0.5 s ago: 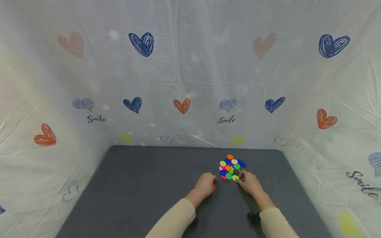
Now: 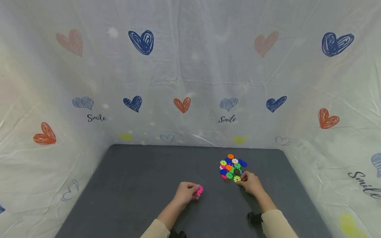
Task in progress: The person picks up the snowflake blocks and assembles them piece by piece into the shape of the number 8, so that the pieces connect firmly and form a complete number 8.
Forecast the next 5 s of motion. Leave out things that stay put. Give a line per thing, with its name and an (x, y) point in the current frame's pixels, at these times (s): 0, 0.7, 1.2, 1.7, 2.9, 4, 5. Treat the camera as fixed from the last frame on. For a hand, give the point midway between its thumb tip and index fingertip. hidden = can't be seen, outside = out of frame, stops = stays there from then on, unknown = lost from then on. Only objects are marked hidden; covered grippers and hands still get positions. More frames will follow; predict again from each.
pink snowflake block: (200, 190) (196, 180) (195, 180) (197, 180) (187, 181) stops
yellow snowflake block: (237, 178) (205, 178) (200, 178) (201, 178) (195, 180) (196, 180) (199, 179)
brown snowflake block: (238, 172) (238, 172) (238, 172) (238, 172) (238, 172) (239, 171) (205, 179)
left hand: (200, 188) (195, 180) (194, 180) (196, 179) (193, 180) (194, 180) (196, 179)
right hand: (238, 181) (205, 179) (200, 180) (200, 180) (228, 172) (235, 172) (204, 178)

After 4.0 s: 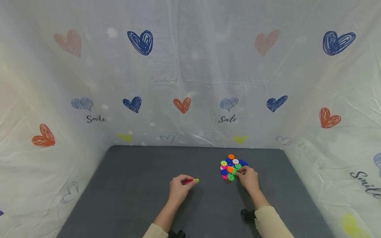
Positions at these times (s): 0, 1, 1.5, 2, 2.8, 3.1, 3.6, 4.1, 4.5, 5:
pink snowflake block: (188, 182) (190, 181) (191, 182) (193, 186) (196, 193) (193, 192) stops
brown snowflake block: (240, 171) (206, 180) (204, 181) (204, 180) (202, 182) (199, 181) stops
green snowflake block: hidden (241, 173) (241, 173) (241, 173) (241, 173) (241, 173) (241, 173) (241, 173) (240, 174) (231, 174)
right hand: (236, 173) (205, 179) (204, 179) (203, 179) (203, 178) (214, 174) (237, 169) (241, 174) (241, 176) (230, 174)

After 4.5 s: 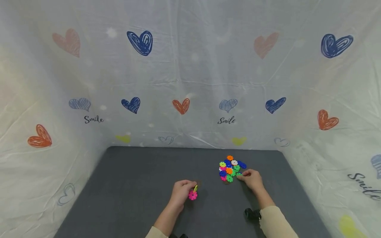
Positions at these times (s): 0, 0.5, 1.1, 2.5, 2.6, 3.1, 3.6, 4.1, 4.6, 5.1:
green snowflake block: (239, 175) (230, 175) (215, 176) (203, 183) (203, 183) (203, 182) stops
right hand: (240, 177) (228, 176) (215, 178) (202, 183) (202, 183) (205, 179) (223, 171) (238, 174) (239, 175) (240, 179)

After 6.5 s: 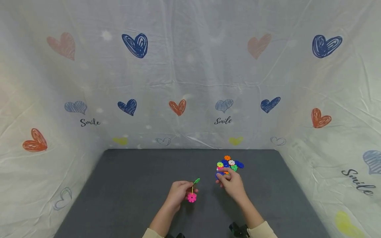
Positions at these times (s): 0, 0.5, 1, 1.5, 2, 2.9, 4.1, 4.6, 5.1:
pink snowflake block: (192, 197) (191, 196) (189, 198) (191, 200) (192, 200) (193, 198) (211, 207) (203, 208) (200, 205)
yellow snowflake block: (192, 189) (192, 189) (191, 191) (192, 192) (193, 192) (194, 191) (207, 199) (200, 200) (197, 197)
brown snowflake block: (194, 185) (194, 184) (194, 188) (195, 187) (195, 188) (197, 187) (204, 194) (199, 195) (195, 192)
green snowflake block: (197, 180) (197, 180) (199, 184) (198, 183) (199, 183) (200, 183) (205, 187) (200, 188) (197, 186)
blue snowflake block: (219, 175) (209, 178) (204, 183) (204, 181) (204, 179) (206, 179) (205, 181) (203, 182) (199, 181)
left hand: (193, 185) (194, 185) (194, 186) (195, 186) (195, 185) (197, 185) (202, 182) (197, 183) (195, 182)
right hand: (216, 174) (206, 177) (202, 180) (202, 177) (202, 179) (204, 178) (204, 179) (214, 175) (230, 179)

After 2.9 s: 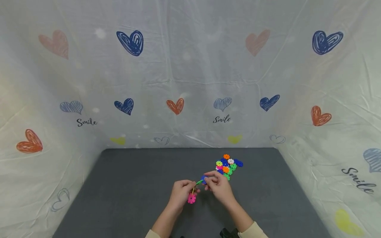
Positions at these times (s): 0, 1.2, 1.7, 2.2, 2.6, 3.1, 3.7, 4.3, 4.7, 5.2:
pink snowflake block: (192, 198) (210, 207) (201, 208) (198, 205) (196, 205) (190, 205) (187, 206) (189, 207) (190, 207) (203, 208)
yellow snowflake block: (193, 191) (206, 199) (199, 200) (195, 197) (193, 197) (188, 197) (188, 198) (189, 198) (190, 200) (199, 200)
brown snowflake block: (195, 187) (203, 194) (197, 195) (194, 192) (192, 191) hidden hidden hidden hidden (198, 195)
green snowflake block: (199, 182) (204, 187) (198, 188) (195, 186) (192, 185) (190, 185) (191, 187) (193, 187) (194, 186) (198, 189)
blue snowflake block: (204, 180) (203, 181) (201, 182) (198, 181) (195, 180) (193, 179) (196, 183) (197, 184) (198, 183) (201, 185)
green snowflake block: (227, 177) (227, 177) (227, 177) (227, 177) (226, 178) (229, 178) (214, 178) (204, 183) stops
left hand: (196, 185) (200, 182) (196, 183) (193, 182) (191, 181) (189, 179) (192, 182) (195, 181) (195, 181) (199, 184)
right hand: (203, 178) (203, 179) (213, 175) (229, 178) (229, 179) (232, 178) (214, 180) (204, 184) stops

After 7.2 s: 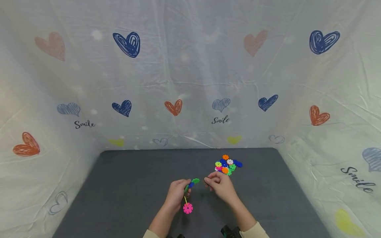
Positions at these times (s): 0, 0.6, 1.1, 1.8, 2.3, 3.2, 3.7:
pink snowflake block: (188, 208) (185, 210) (187, 211) (204, 218) (201, 216) (195, 215) (195, 217)
yellow snowflake block: (186, 200) (185, 202) (186, 204) (198, 213) (195, 211) (189, 209) (189, 211)
brown snowflake block: hidden hidden hidden (193, 208) (190, 207) (186, 204) (186, 206)
green snowflake block: (186, 189) (187, 190) (190, 194) (193, 200) (189, 199) (185, 198) (186, 199)
blue snowflake block: (190, 185) (192, 187) (193, 187) (194, 194) (190, 193) stops
green snowflake block: (195, 180) (197, 183) (197, 184) (196, 187) (192, 187) stops
brown snowflake block: (207, 181) (203, 183) (202, 183) (199, 182) (195, 182) stops
right hand: (205, 180) (202, 182) (201, 182) (201, 181) (218, 173) (230, 173) (231, 175)

